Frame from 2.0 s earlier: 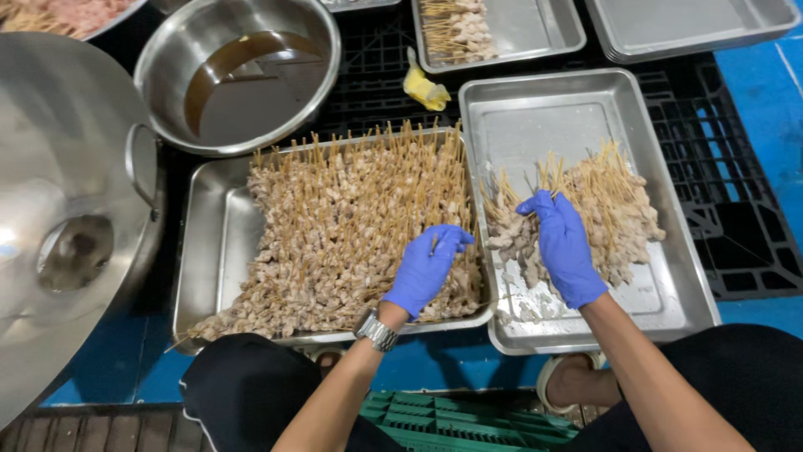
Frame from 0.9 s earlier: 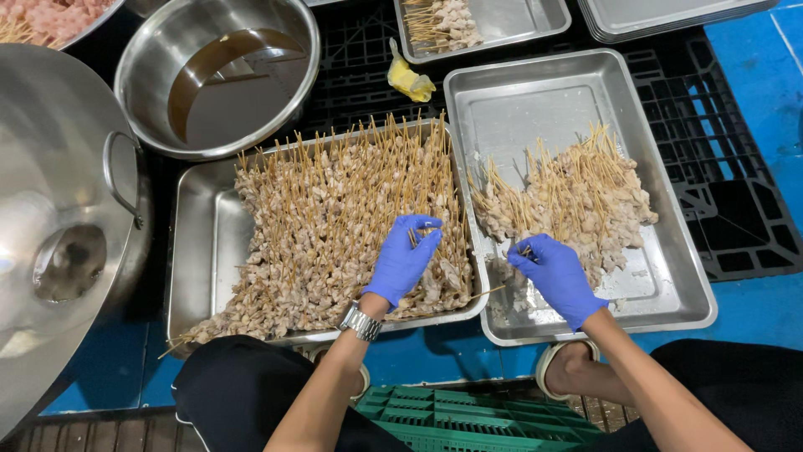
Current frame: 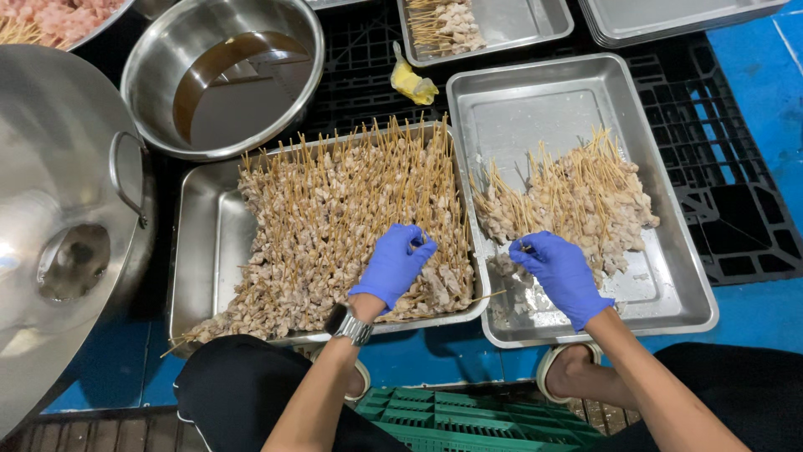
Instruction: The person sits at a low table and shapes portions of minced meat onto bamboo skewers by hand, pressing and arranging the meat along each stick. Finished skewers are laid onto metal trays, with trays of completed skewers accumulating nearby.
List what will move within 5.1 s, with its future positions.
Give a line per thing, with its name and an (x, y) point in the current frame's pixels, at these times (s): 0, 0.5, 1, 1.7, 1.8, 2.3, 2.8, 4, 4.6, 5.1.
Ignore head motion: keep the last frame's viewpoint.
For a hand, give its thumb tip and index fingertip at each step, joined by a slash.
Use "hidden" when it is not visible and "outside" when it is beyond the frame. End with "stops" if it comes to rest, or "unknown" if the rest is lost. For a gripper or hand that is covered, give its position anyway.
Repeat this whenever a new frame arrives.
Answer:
bunch of meat skewers: (509, 264) (533, 251) (579, 272) (543, 294) (542, 294) (534, 294) (525, 288) (531, 293) stops
meat skewer: (428, 255) (440, 270) (547, 292) hidden hidden hidden hidden hidden hidden hidden
left hand: (434, 247)/(423, 244) (429, 248)/(428, 238) (558, 278)/(558, 269) (537, 277)/(539, 264) (534, 275)/(537, 258) (498, 232)/(497, 219) (442, 240)/(437, 236) (530, 269)/(525, 259) (526, 270)/(521, 264) (539, 267)/(530, 246)
right hand: (516, 257)/(517, 251) (534, 232)/(537, 226) (574, 247)/(579, 247) (549, 283)/(549, 272) (547, 282)/(548, 265) (546, 279)/(550, 276) (543, 276)/(542, 269) (536, 278)/(537, 262) (530, 281)/(532, 265) (543, 281)/(539, 270)

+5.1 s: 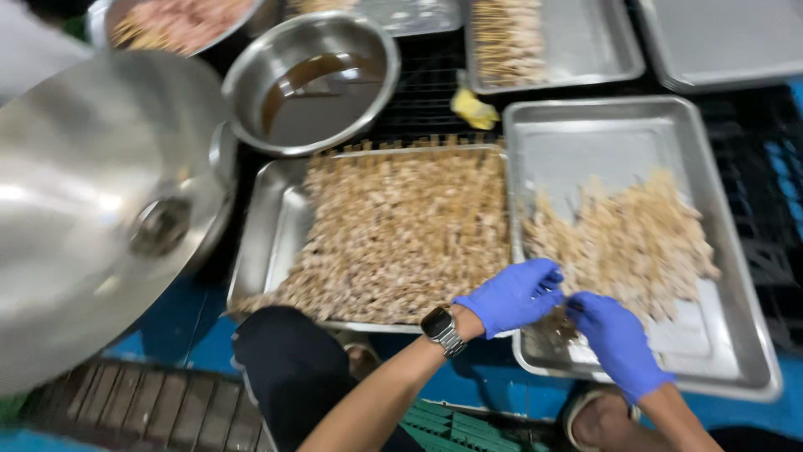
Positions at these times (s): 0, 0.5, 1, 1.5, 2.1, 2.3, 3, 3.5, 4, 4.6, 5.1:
bunch of meat skewers: (558, 323) (534, 223) (269, 261) hidden hidden hidden hidden hidden hidden hidden hidden
left hand: (566, 294)/(560, 274) (192, 236)/(202, 228) (173, 268)/(178, 263) (171, 270)/(170, 265) (184, 261)/(188, 259) (181, 262)/(186, 259) (186, 259)/(186, 254) (186, 258)/(188, 254) (192, 256)/(195, 253) (186, 265)/(183, 260) (185, 264)/(183, 259)
right hand: (571, 314)/(570, 303) (558, 213)/(563, 210) (262, 245)/(267, 239) (268, 276)/(262, 264) (283, 265)/(274, 260) (282, 270)/(275, 265) (267, 284)/(262, 282) (277, 281)/(273, 279) (279, 281)/(277, 280) (271, 285)/(262, 280) (270, 293)/(262, 289)

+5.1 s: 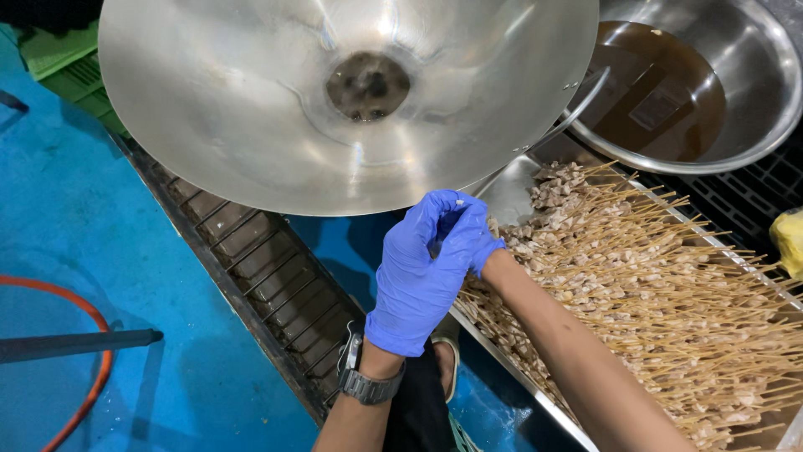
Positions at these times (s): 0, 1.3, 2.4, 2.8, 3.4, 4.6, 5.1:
left hand: (479, 221)/(472, 207) (482, 223)/(477, 210) (491, 227)/(487, 216) (527, 230)/(523, 221) (631, 272)/(627, 259) outside outside
right hand: (425, 240)/(421, 230) (442, 242)/(437, 231) (425, 237)/(430, 228) (457, 221)/(459, 210) outside outside outside

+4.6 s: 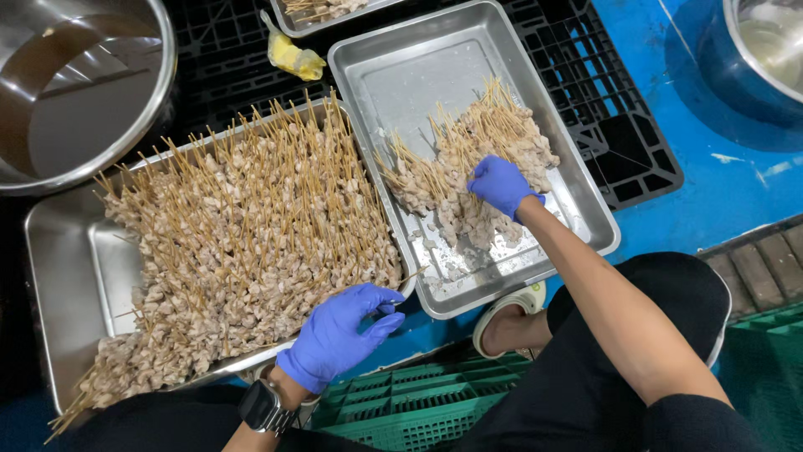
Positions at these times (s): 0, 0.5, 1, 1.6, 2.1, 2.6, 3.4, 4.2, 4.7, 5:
meat skewer: hidden hidden (473, 227) (450, 271) (450, 271) (450, 271) (450, 271) hidden hidden hidden
meat skewer: hidden hidden hidden hidden (482, 225) (466, 262) (459, 257) hidden hidden hidden
right hand: (468, 185)/(475, 178) (472, 196)/(480, 195) (477, 208)/(482, 210) (476, 187)/(477, 184) (476, 193)/(478, 195) (463, 228)/(460, 231) (445, 183)/(448, 184) (448, 243)/(461, 234) (449, 203)/(453, 200) (435, 184)/(441, 179)

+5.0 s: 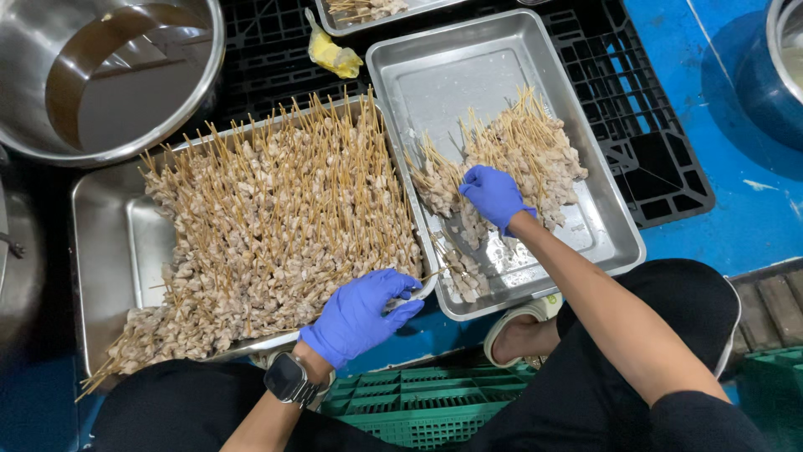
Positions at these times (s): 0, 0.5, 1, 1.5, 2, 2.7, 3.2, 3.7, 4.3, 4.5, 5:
right hand: (461, 188)/(466, 183) (468, 178)/(464, 181) (463, 182)/(471, 174) (462, 193)/(468, 194) (466, 197)/(473, 197) (471, 218)/(471, 217) (476, 228)/(477, 226) (489, 218)/(491, 221) (472, 220)/(474, 218) (458, 204)/(465, 200) (458, 185)/(456, 180)

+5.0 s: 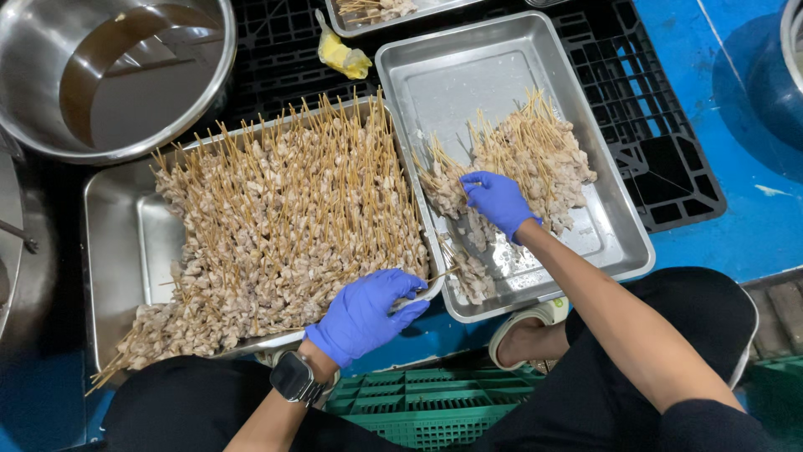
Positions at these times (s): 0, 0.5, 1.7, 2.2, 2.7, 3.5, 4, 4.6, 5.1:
meat skewer: hidden hidden hidden hidden hidden hidden (539, 234) (539, 235) (479, 267)
right hand: (467, 187)/(465, 182) (469, 187)/(465, 192) (461, 248)/(473, 247) (503, 215)/(499, 208) (494, 194)/(503, 198) (468, 233)/(460, 224) (539, 203)/(553, 206) (543, 215)/(549, 218) (482, 250)/(478, 249)

